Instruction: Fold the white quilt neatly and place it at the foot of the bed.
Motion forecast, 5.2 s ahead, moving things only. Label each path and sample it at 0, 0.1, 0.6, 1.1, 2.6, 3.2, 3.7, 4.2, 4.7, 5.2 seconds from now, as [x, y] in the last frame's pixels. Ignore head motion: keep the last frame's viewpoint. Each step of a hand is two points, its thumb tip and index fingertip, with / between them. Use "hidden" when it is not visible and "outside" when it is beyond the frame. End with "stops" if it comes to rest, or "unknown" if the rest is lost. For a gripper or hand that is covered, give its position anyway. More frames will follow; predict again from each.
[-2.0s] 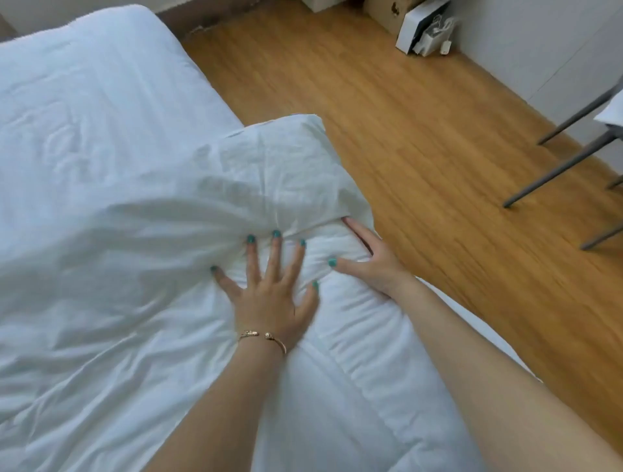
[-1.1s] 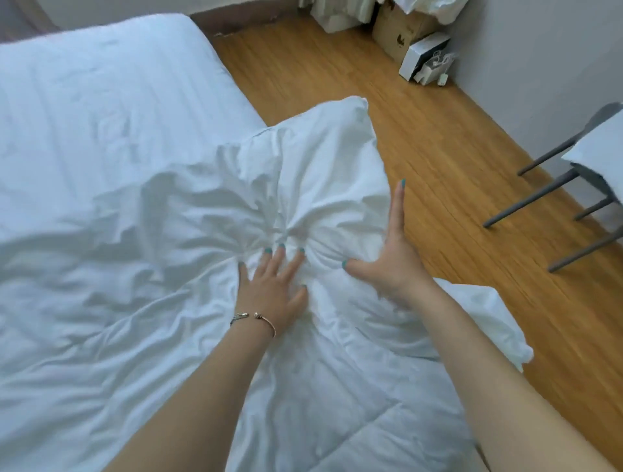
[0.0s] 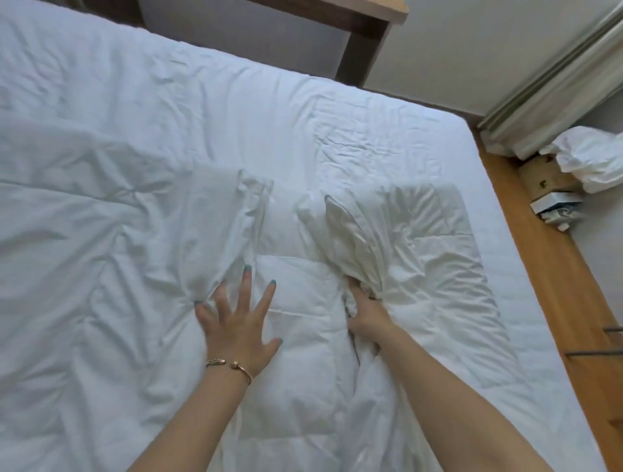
white quilt: [253, 321] [255, 327] [253, 321] [248, 303] [266, 339] [299, 340] [286, 379] outside outside outside
left hand: [281, 353]/[269, 289] [281, 334]/[277, 278] [258, 301]/[238, 244] [267, 247]/[264, 222] [299, 408]/[277, 387] [395, 385]/[379, 350] [403, 375]/[379, 332] outside outside outside
right hand: [336, 318]/[350, 269] [353, 313]/[355, 256] [321, 284]/[359, 240] [298, 226]/[315, 198] outside/[288, 465] [464, 363]/[487, 316] [522, 391]/[553, 307] outside outside outside

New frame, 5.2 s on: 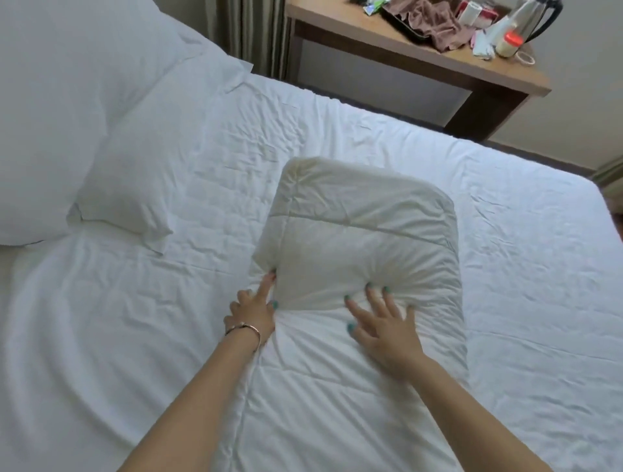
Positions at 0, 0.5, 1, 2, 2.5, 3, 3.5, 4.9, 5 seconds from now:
white quilt: [350, 321] [347, 293] [349, 293] [358, 341] [370, 318] [371, 300] [367, 305] hidden hidden
left hand: [268, 305]/[270, 274] [338, 246]/[324, 218] [338, 246]/[326, 221] [326, 389]/[302, 353] [317, 302]/[261, 265] [320, 300]/[272, 270] [319, 301]/[273, 275] unknown
right hand: [352, 328]/[346, 300] [368, 245]/[388, 221] [369, 243]/[386, 224] [378, 439]/[387, 401] [411, 315]/[455, 292] [412, 314]/[463, 303] [409, 312]/[443, 307] unknown

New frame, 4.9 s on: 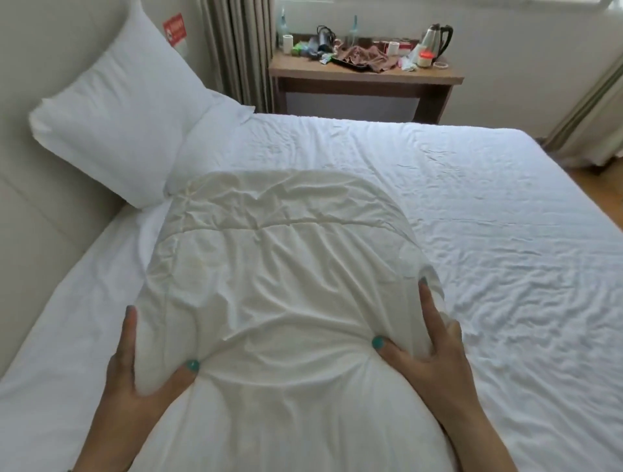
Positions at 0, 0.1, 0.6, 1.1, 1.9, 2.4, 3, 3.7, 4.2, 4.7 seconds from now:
white quilt: [292, 341] [271, 380] outside outside [31, 357] [9, 379] [163, 387] stops
white pillow: [122, 112] [122, 112] [122, 112] [122, 112] [122, 112] [122, 112] [122, 112] [124, 113] [88, 115] outside
left hand: [200, 382]/[138, 300] [161, 453]/[113, 365] outside outside outside [15, 360]/[3, 344] [56, 271]/[44, 258] [104, 234]/[88, 222] [91, 209]/[80, 194] outside
right hand: [371, 340]/[433, 275] [366, 379]/[444, 300] outside/[262, 411] [107, 408]/[134, 343] [81, 339]/[139, 313] [67, 346]/[89, 311] [84, 292]/[92, 269] [106, 168]/[121, 137] [99, 125]/[93, 94] outside

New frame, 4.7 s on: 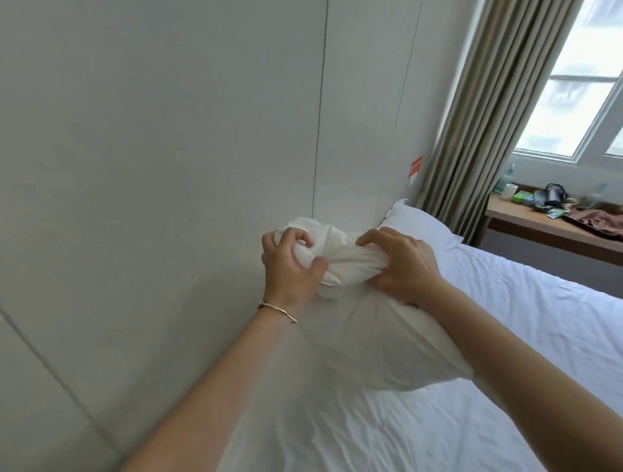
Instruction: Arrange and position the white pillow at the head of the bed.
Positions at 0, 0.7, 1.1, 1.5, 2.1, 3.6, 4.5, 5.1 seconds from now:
white pillow: [375, 316] [320, 420] [321, 412] [327, 396] [286, 408] [275, 433] [274, 364] [274, 364]
white pillow: [423, 229] [423, 229] [423, 229] [423, 229] [423, 229] [423, 229] [396, 257] [431, 280]
left hand: [322, 260]/[315, 242] [222, 396]/[198, 378] [314, 343]/[294, 351] [328, 333]/[280, 313] [295, 319]/[270, 282] [289, 348]/[265, 339] [361, 297]/[363, 293] [395, 301]/[400, 298]
right hand: [373, 275]/[356, 248] [330, 416]/[343, 377] [363, 387]/[378, 362] [373, 345]/[426, 343] [355, 354]/[396, 319] [305, 347]/[305, 324] [393, 298]/[405, 278] [482, 332]/[467, 319]

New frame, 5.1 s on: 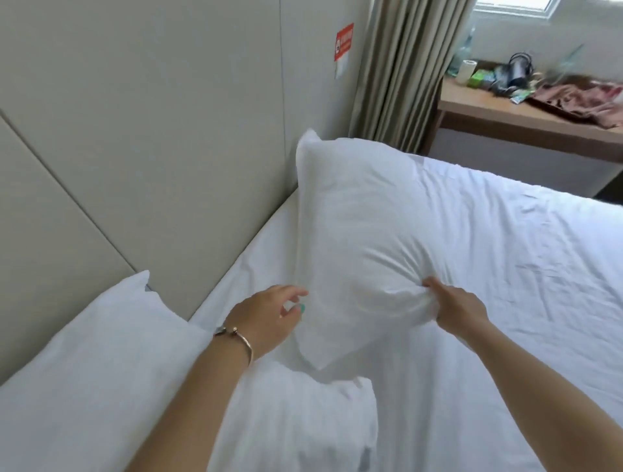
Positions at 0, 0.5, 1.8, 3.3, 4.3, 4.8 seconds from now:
white pillow: [365, 243] outside hidden hidden hidden hidden
left hand: [297, 304]/[308, 291] outside unknown
right hand: [447, 311]/[424, 288] outside unknown

